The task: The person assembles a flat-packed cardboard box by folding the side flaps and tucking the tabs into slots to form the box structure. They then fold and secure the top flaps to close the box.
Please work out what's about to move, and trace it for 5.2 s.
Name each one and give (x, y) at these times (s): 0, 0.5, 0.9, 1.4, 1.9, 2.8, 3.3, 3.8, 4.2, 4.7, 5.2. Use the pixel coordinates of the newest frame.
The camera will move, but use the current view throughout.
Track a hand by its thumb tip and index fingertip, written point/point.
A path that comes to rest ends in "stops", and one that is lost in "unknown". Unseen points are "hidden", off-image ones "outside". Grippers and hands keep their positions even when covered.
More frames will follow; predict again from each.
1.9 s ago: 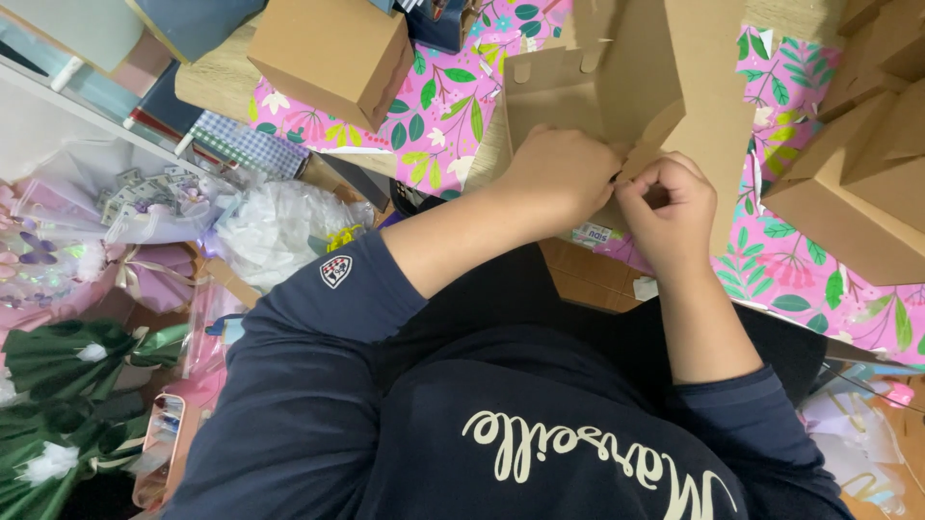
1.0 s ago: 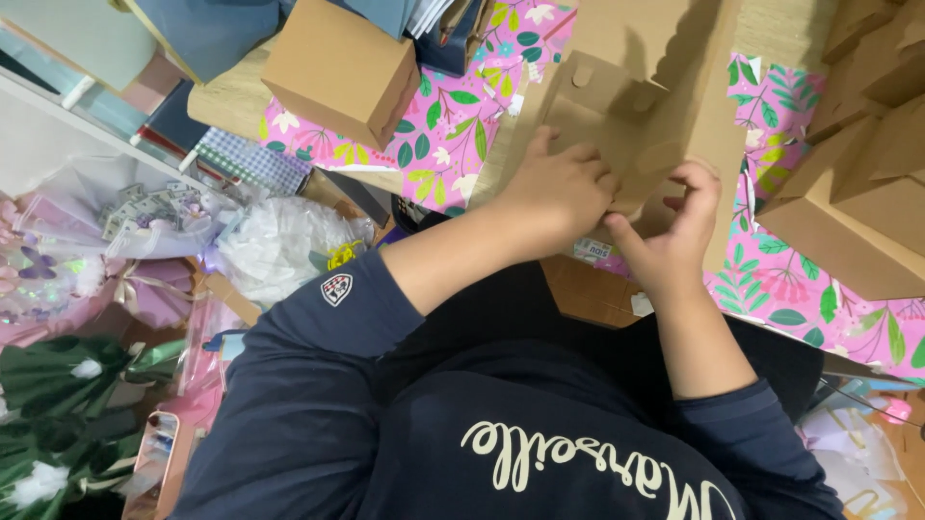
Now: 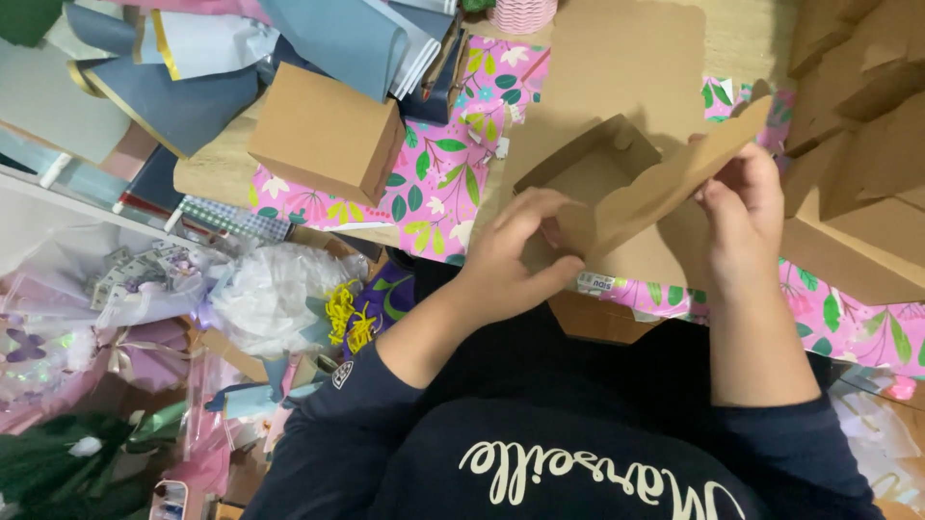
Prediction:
brown cardboard box with scalloped lid: (622, 195) (633, 207) (650, 203) (663, 179) (644, 147) (616, 153) (630, 155) (637, 153) (634, 149) (635, 146) (646, 145)
left hand: (575, 258)/(578, 210) (617, 275)/(615, 275) (639, 287)/(630, 284) (653, 267)/(647, 263) (650, 195)/(648, 193) (643, 211)/(644, 205) (662, 209)/(657, 213) (673, 208)/(671, 213) (669, 206)/(658, 213) (662, 202)/(656, 212) (658, 195)/(658, 195)
right hand: (710, 189)/(711, 148) (637, 307)/(626, 253) (658, 292)/(684, 262) (669, 226)/(691, 255) (677, 186)/(656, 183) (663, 198)/(673, 207) (703, 213)/(703, 212) (702, 207)/(704, 209) (683, 213)/(697, 213) (669, 206)/(683, 209) (676, 201)/(685, 199)

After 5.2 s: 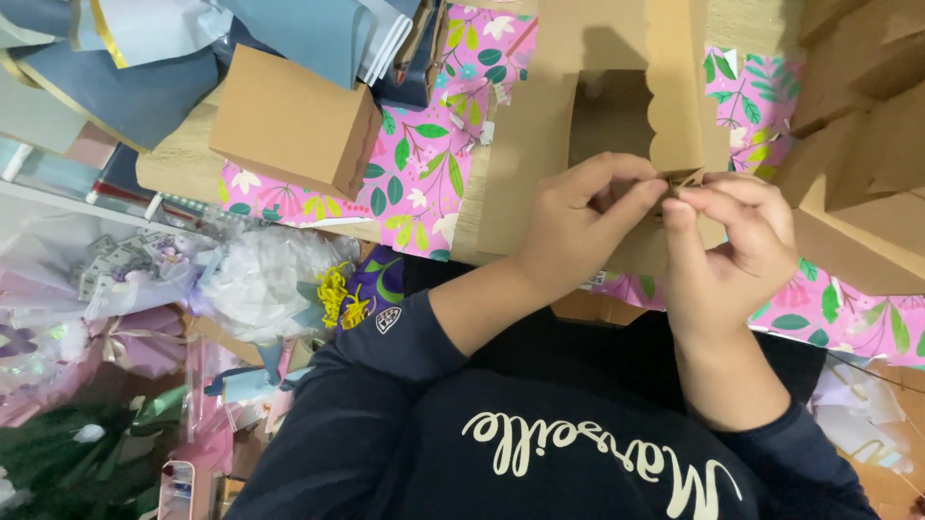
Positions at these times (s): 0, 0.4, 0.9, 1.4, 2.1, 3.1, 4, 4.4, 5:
brown cardboard box with scalloped lid: (643, 133) (645, 120) (642, 121) (634, 110) (618, 107) (631, 184) (647, 219) (654, 228) (660, 217)
left hand: (655, 190)/(655, 189) (652, 179)/(657, 173) (658, 201)/(646, 182) (641, 171)/(631, 162) (636, 167)/(634, 183) (541, 124)/(538, 78) (613, 213)/(597, 160) (578, 203)/(585, 179) (591, 232)/(598, 224)
right hand: (674, 196)/(685, 193) (665, 174)/(681, 180) (640, 180)/(711, 167) (657, 167)/(684, 169) (661, 166)/(677, 167) (770, 142)/(795, 139) (643, 229)/(652, 232) (623, 234)/(612, 226) (617, 229)/(623, 231)

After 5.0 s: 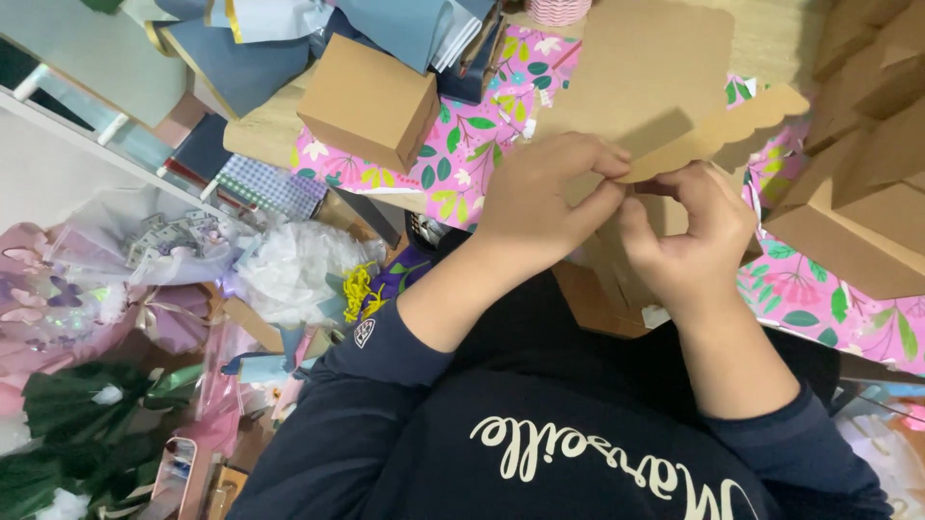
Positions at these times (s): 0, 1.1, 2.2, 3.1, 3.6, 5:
brown cardboard box with scalloped lid: (676, 173) (682, 172) (699, 166) (701, 171) (706, 175) (682, 150)
left hand: (617, 178)/(623, 172) (640, 195)/(614, 188) (643, 193)/(641, 179) (638, 185)/(651, 182) (651, 188)/(651, 178) (659, 203)/(655, 193)
right hand: (638, 191)/(644, 192) (619, 213)/(622, 210) (670, 190)/(681, 205) (667, 193)/(668, 207) (678, 207)/(667, 206) (676, 200)/(673, 206)

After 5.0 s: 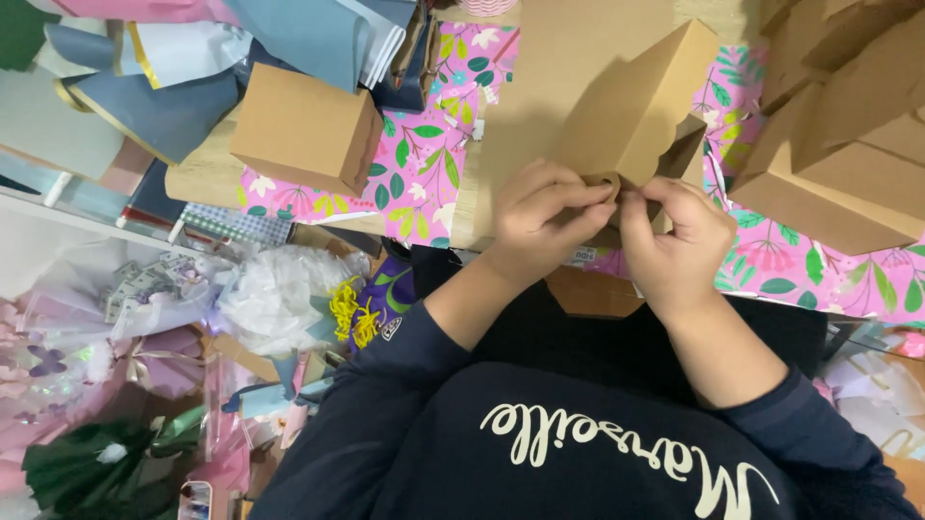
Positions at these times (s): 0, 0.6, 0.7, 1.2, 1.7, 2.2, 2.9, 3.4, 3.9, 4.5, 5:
brown cardboard box with scalloped lid: (633, 137) (628, 132) (627, 133) (606, 134) (612, 142) (605, 144) (608, 136) (618, 135) (623, 120) (637, 87) (612, 93)
left hand: (615, 199)/(609, 189) (612, 200)/(608, 193) (609, 202)/(606, 194) (598, 212)/(588, 205) (578, 209)/(572, 201) (577, 207)/(569, 204) (585, 176)/(578, 188) (593, 178)/(583, 175) (598, 191)/(590, 182) (616, 117)/(602, 127) (507, 82)/(494, 112)
right hand: (638, 186)/(635, 193) (636, 189)/(631, 198) (634, 190)/(629, 199) (629, 193)/(618, 206) (612, 198)/(601, 197) (610, 207)/(604, 205) (613, 202)/(619, 181) (622, 193)/(611, 181) (622, 174)/(636, 184) (615, 158)/(601, 121) (538, 115)/(526, 120)

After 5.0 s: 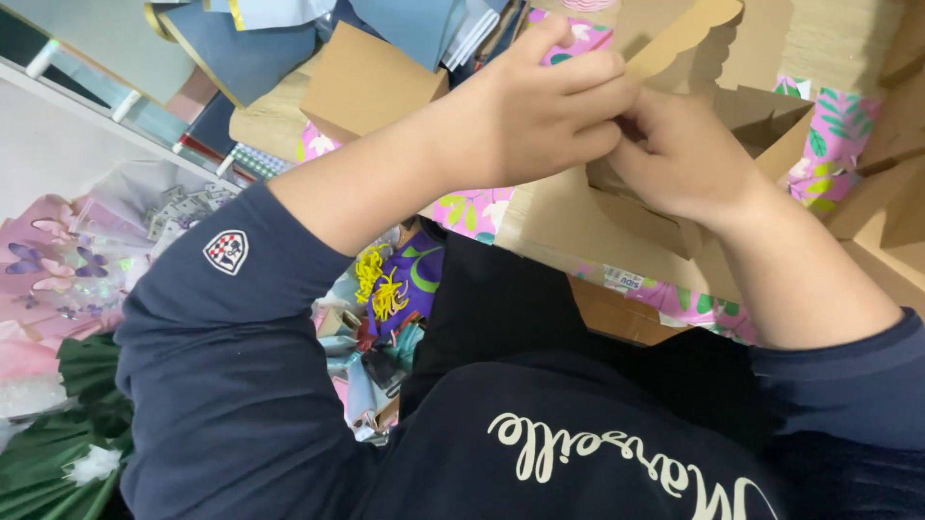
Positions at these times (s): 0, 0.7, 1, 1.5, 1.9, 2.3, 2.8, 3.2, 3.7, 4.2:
brown cardboard box with scalloped lid: (701, 130) (699, 164) (693, 210) (704, 226) (687, 240) (686, 241) (691, 238) (695, 220) (707, 213) (697, 187)
left hand: (594, 99)/(572, 126) (593, 176)/(588, 196) (600, 237)/(616, 271) (627, 266)/(608, 277) (611, 223)/(601, 206) (615, 208)/(614, 184) (604, 179)/(609, 183) (624, 157)/(625, 158) (643, 182)/(639, 154) (640, 181)/(655, 131)
right hand: (614, 134)/(599, 135) (604, 188)/(617, 184) (648, 246)/(642, 248) (625, 265)/(641, 258) (631, 205)/(641, 193) (621, 197)/(618, 177) (641, 179)/(641, 169) (649, 160)/(649, 150) (669, 168)/(664, 150) (666, 222)/(648, 183)

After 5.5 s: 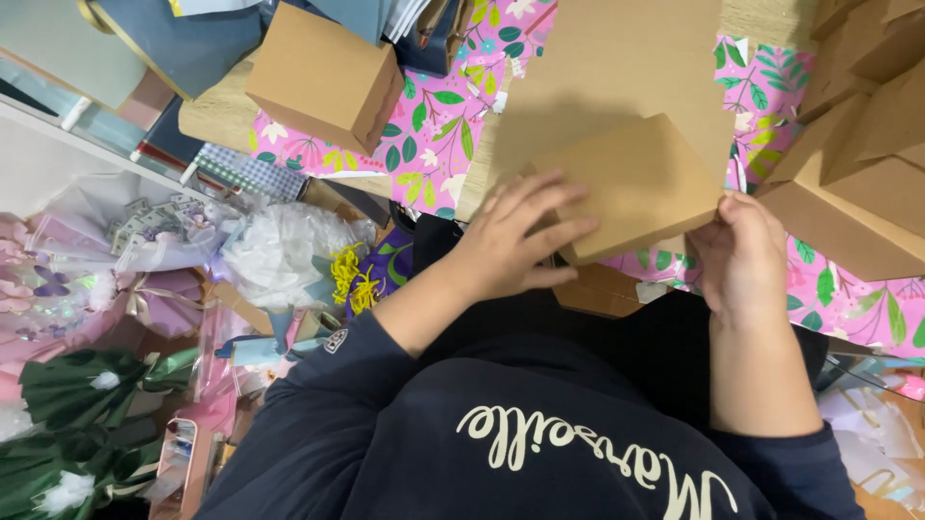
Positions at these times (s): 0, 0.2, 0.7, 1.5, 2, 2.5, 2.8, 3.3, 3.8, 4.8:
brown cardboard box with scalloped lid: (630, 188) (626, 171) (619, 165) (616, 148) (621, 151) (357, 120) (268, 47) (250, 19) (276, 14) (276, 14)
left hand: (577, 266)/(589, 222) (572, 231)/(577, 197) (568, 214)/(539, 197) (556, 197)/(534, 206) (573, 184)/(558, 136) (327, 140)/(314, 87) (248, 69)/(234, 32) (203, 42)/(229, 15) (279, 181)/(239, 138) (511, 195)/(507, 170)
right hand: (722, 208)/(708, 207) (722, 202)/(714, 225) (692, 210)/(714, 238) (601, 195)/(595, 185) (649, 200)/(715, 149) (435, 216)/(450, 106) (355, 135)/(346, 16) (330, 129)/outside (456, 212)/(467, 128) (627, 237)/(627, 209)

